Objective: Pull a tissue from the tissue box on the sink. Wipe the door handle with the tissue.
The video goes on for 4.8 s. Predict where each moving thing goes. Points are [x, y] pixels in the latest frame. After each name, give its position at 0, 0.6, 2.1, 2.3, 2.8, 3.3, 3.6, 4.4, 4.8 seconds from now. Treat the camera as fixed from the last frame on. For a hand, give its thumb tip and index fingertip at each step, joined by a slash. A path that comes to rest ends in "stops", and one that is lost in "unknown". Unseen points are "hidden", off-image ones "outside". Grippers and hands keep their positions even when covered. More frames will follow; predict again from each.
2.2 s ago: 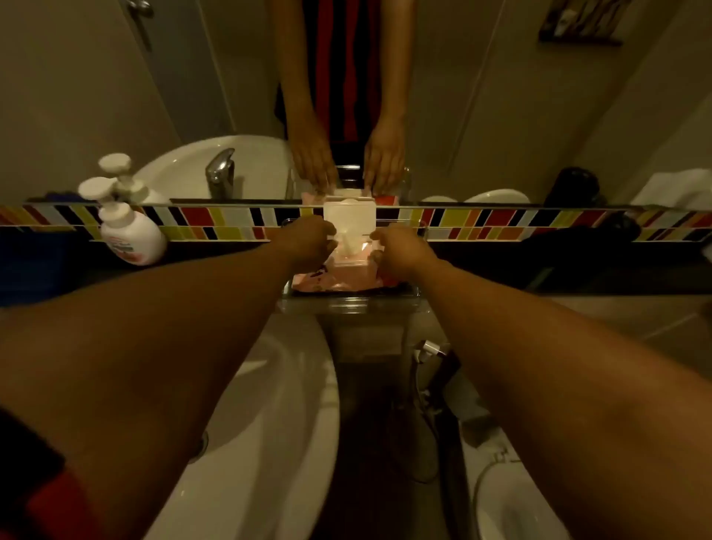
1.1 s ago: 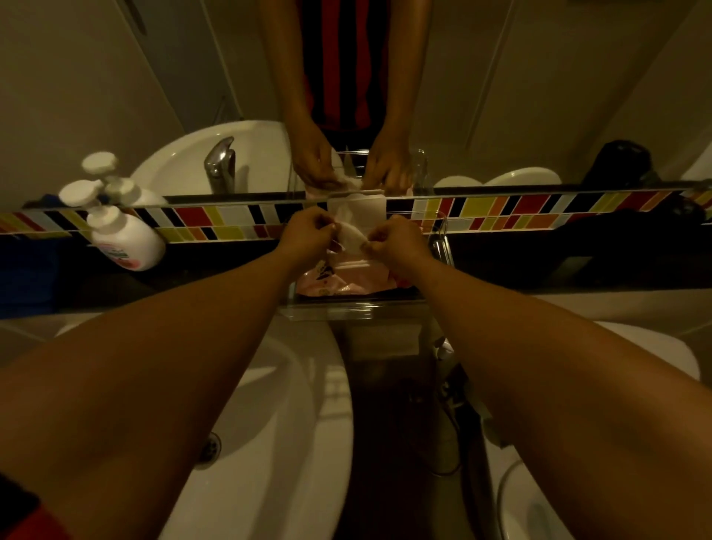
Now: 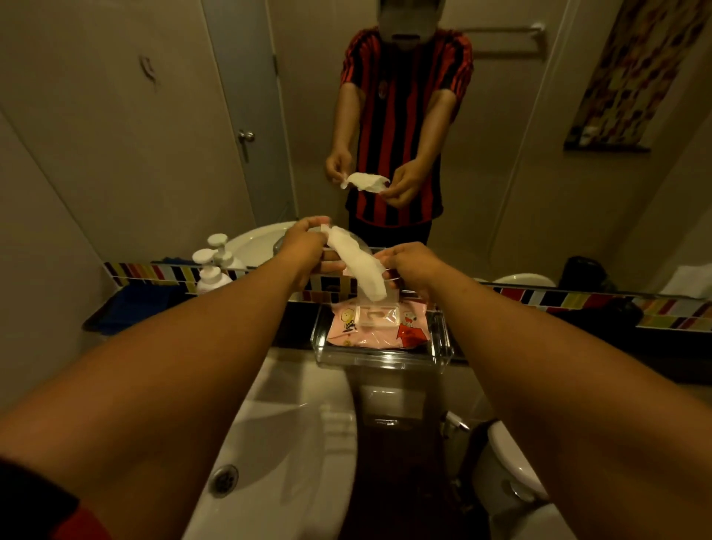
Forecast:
white wet tissue: [357, 261] [228, 272] hidden hidden hidden hidden hidden hidden hidden
left hand: [328, 240]/[333, 225] [208, 229]/[204, 226] unknown
right hand: [387, 262]/[375, 263] [247, 274]/[252, 271] unknown

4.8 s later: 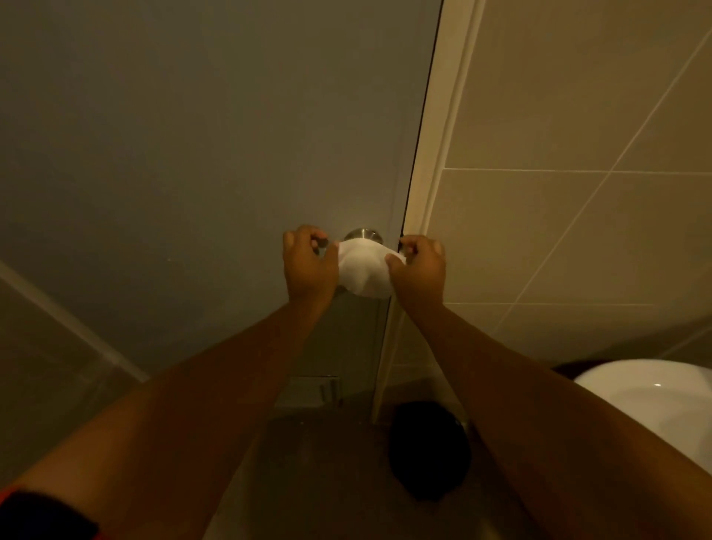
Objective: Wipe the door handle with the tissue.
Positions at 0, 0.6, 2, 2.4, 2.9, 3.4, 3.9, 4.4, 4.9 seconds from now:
white wet tissue: [365, 267] [361, 266] [346, 255] [345, 248] [357, 256] [356, 258] [354, 258] [357, 264] [369, 264]
left hand: [335, 245]/[328, 244] [347, 257]/[347, 249] [347, 190]/[370, 150] [346, 191]/[370, 152] [345, 190]/[370, 152] [345, 189]/[369, 151] [344, 188]/[369, 151] [345, 190]/[368, 151] [358, 262]/[360, 244]
right hand: [392, 257]/[397, 247] [379, 259]/[376, 251] [349, 272]/[351, 243] [366, 247]/[365, 241] [350, 267]/[355, 243] [346, 251]/[361, 240] [347, 262]/[357, 246] [349, 281]/[372, 243] [371, 275]/[382, 250]

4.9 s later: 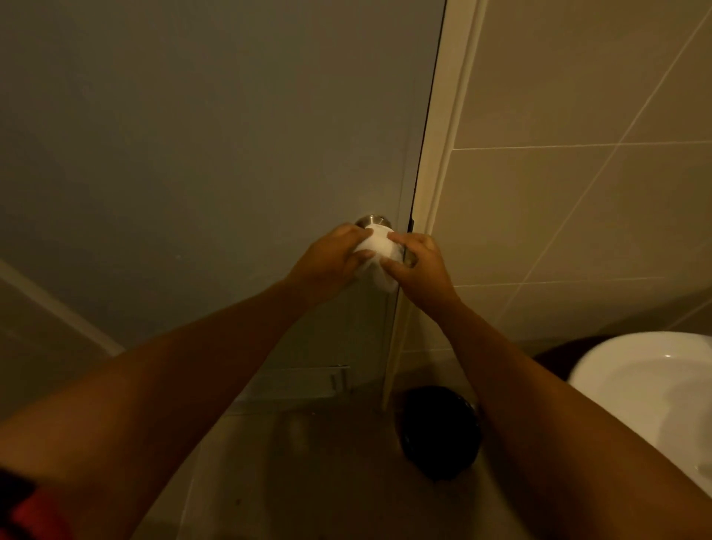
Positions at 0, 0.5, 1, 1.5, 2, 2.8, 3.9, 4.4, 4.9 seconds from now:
left hand: [370, 249]/[369, 230] [384, 256]/[375, 228] [401, 246]/[393, 236] [397, 247]/[384, 229] [391, 240]/[374, 228] [396, 238]/[384, 232] [375, 265]/[365, 230] [366, 262]/[362, 237] [369, 263]/[361, 243]
right hand: [383, 261]/[391, 236] [411, 259]/[400, 247] [429, 179]/[414, 158] [426, 194]/[393, 161] [426, 192]/[391, 162] [424, 193]/[390, 163] [384, 257]/[385, 238] [377, 255]/[380, 232] [373, 258]/[373, 234]

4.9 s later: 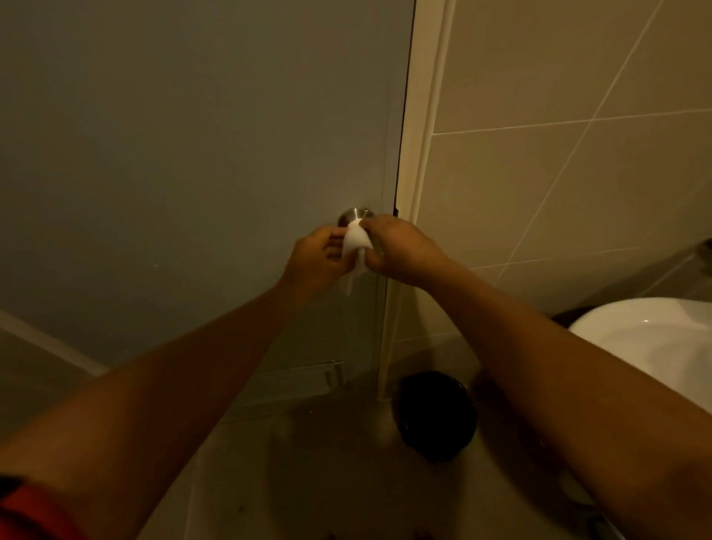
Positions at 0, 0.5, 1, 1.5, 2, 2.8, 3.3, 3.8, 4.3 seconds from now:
left hand: [357, 256]/[347, 237] [363, 253]/[358, 226] [360, 255]/[348, 223] [358, 255]/[349, 237] [357, 253]/[351, 235] [356, 250]/[353, 233] [357, 254]/[352, 228] stops
right hand: [361, 251]/[359, 226] [357, 254]/[366, 230] [362, 253]/[370, 240] [366, 247]/[366, 225] [363, 251]/[367, 226] [359, 257]/[365, 252] [372, 252]/[370, 218] [364, 251]/[368, 224] [375, 260]/[372, 250]

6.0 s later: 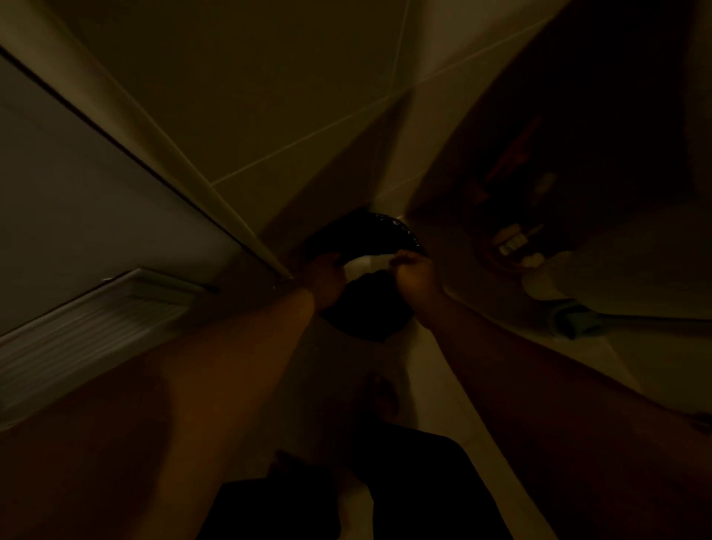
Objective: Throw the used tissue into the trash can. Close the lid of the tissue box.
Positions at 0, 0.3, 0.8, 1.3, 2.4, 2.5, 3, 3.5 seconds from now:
white wet tissue: [368, 265] [365, 285] [365, 285] [365, 285] hidden hidden hidden hidden
left hand: [338, 269]/[335, 257] [317, 258]/[318, 249] outside unknown
right hand: [393, 271]/[388, 264] [391, 268]/[391, 251] outside unknown

